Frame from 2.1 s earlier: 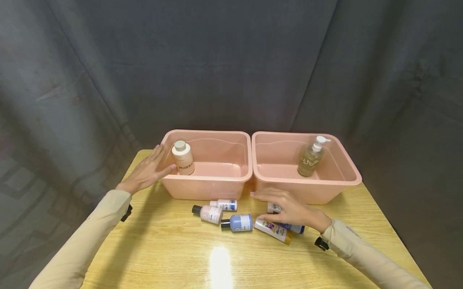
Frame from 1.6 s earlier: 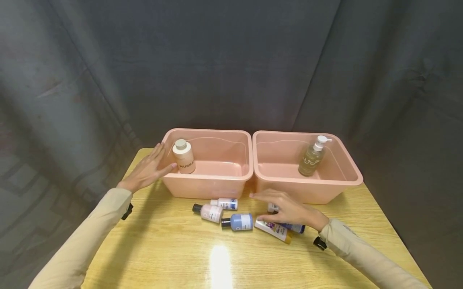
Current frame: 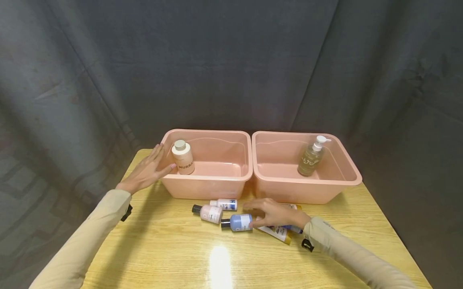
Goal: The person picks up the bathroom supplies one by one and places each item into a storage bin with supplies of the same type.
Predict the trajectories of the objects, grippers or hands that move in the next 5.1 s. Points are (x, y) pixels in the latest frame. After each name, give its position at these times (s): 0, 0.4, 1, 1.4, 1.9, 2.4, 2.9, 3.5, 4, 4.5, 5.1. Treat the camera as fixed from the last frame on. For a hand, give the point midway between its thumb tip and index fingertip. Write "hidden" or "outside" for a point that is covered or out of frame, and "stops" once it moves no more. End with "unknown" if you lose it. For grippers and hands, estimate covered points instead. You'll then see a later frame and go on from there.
light blue bottle with black cap: (239, 223) (239, 223) (239, 222) (239, 222) (238, 223) (239, 222) (237, 221) (236, 218) (234, 214) (234, 207) (233, 201)
right hand: (248, 219) (245, 222) (243, 224) (243, 224) (243, 225) (244, 224) (241, 222) (241, 218) (241, 215) (241, 208) (239, 201)

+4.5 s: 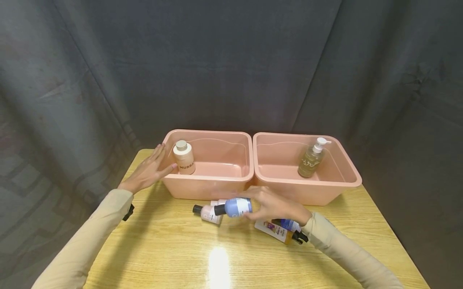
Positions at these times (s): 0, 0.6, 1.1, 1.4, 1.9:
light blue bottle with black cap: (235, 207) (234, 201) (234, 190) (234, 185) (233, 172)
right hand: (242, 208) (240, 201) (241, 192) (241, 185) (239, 174)

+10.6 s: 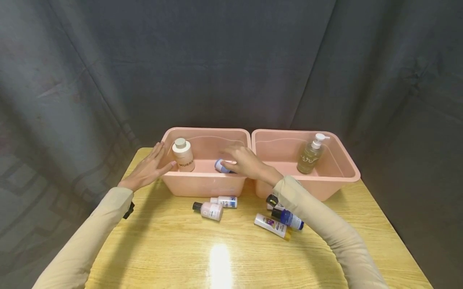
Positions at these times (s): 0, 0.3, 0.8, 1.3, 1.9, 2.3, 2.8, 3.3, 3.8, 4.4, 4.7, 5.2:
right hand: (221, 158) (220, 161) (219, 166) (217, 174) (215, 184) (214, 188) (211, 196) (209, 202) (209, 206) (208, 209) stops

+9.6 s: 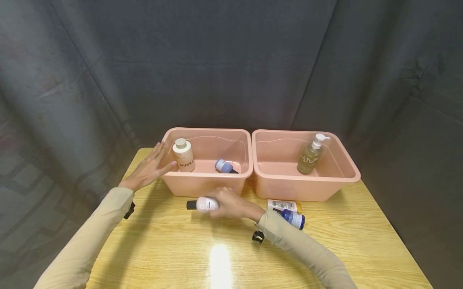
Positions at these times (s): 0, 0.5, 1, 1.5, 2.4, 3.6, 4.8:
pale pink bottle with black cap: (205, 205) (204, 204) (203, 202) (203, 196) (204, 185) (206, 167) (213, 154)
right hand: (206, 209) (206, 209) (204, 205) (205, 198) (206, 186) (207, 168) (214, 154)

